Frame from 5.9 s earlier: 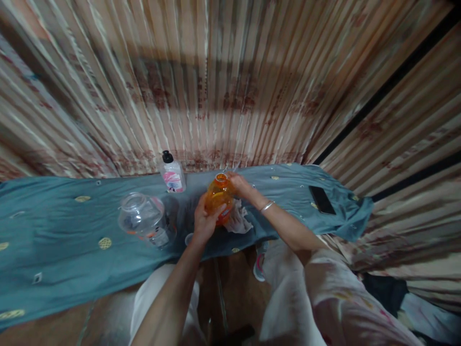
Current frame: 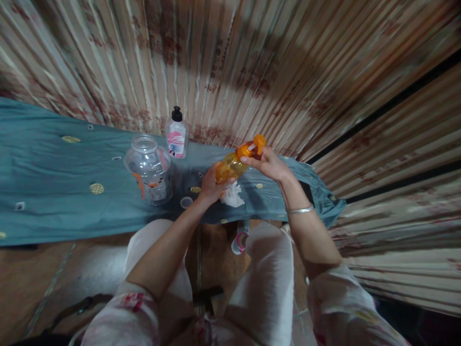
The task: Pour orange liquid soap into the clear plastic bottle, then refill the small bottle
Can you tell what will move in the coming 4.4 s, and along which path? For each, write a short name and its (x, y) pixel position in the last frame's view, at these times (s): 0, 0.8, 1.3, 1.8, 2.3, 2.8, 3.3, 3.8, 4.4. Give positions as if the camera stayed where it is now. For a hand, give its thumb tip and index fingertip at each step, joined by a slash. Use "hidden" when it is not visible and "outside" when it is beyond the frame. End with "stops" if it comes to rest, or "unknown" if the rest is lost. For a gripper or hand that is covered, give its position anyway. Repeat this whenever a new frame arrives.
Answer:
right hand: (243, 160)/(241, 157) (240, 158)/(242, 149) (243, 159)/(243, 148) (244, 161)/(245, 151) (240, 162)/(239, 154) (239, 159)/(239, 155) (234, 155)/(240, 152) (241, 161)/(234, 151) (233, 155)/(235, 152)

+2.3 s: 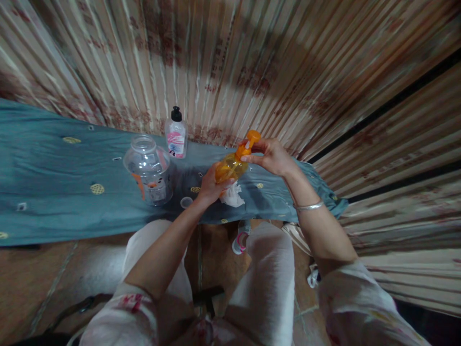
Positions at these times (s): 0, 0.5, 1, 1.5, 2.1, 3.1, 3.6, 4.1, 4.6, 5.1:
orange pump dispenser with tube: (246, 147) (248, 147) (246, 146) (246, 144) (244, 144) stops
right hand: (240, 162)/(239, 154) (238, 159)/(239, 154) (234, 155)/(240, 152) (241, 160)/(234, 151) (233, 155)/(235, 152) (235, 157)/(238, 146) (237, 155)/(240, 143) (236, 156)/(239, 143) (236, 156)/(235, 142) (242, 154)/(241, 149)

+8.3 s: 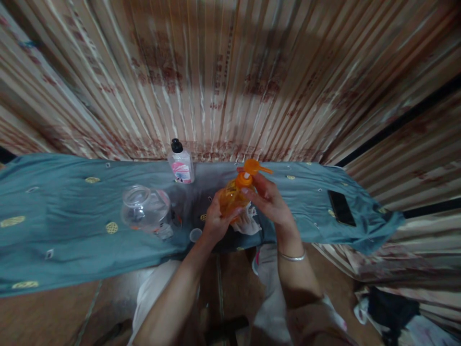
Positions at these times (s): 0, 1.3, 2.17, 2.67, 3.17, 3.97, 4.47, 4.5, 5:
orange soap bottle: (233, 198) (237, 198) (236, 198) (236, 197) (236, 199) (235, 199) (235, 203) (235, 202) (253, 199)
orange pump dispenser with tube: (247, 174) (254, 173) (253, 172) (253, 173) (254, 173) (249, 173) (243, 174) (244, 175) (269, 182)
right hand: (240, 191)/(239, 175) (243, 188)/(246, 172) (244, 185)/(248, 174) (242, 184)/(244, 177) (242, 183)/(246, 176) (239, 187)/(239, 179) (235, 190)/(239, 176) (233, 192)/(240, 175) (240, 210)/(267, 181)

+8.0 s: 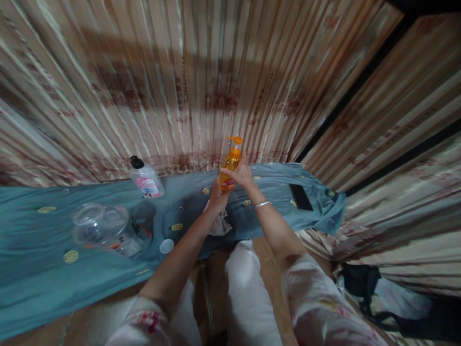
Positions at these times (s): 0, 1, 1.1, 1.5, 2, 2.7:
small bottle with pink label and black pump: (147, 180) (147, 180) (147, 180) (147, 180) (161, 186) (183, 196)
left hand: (231, 189)/(224, 173) (186, 255)/(181, 234) (185, 255)/(179, 234) (176, 224)/(162, 204) (178, 215)/(159, 201) (193, 212)/(167, 191)
right hand: (221, 169)/(242, 151) (189, 233)/(194, 219) (187, 232)/(192, 219) (158, 196)/(164, 186) unknown

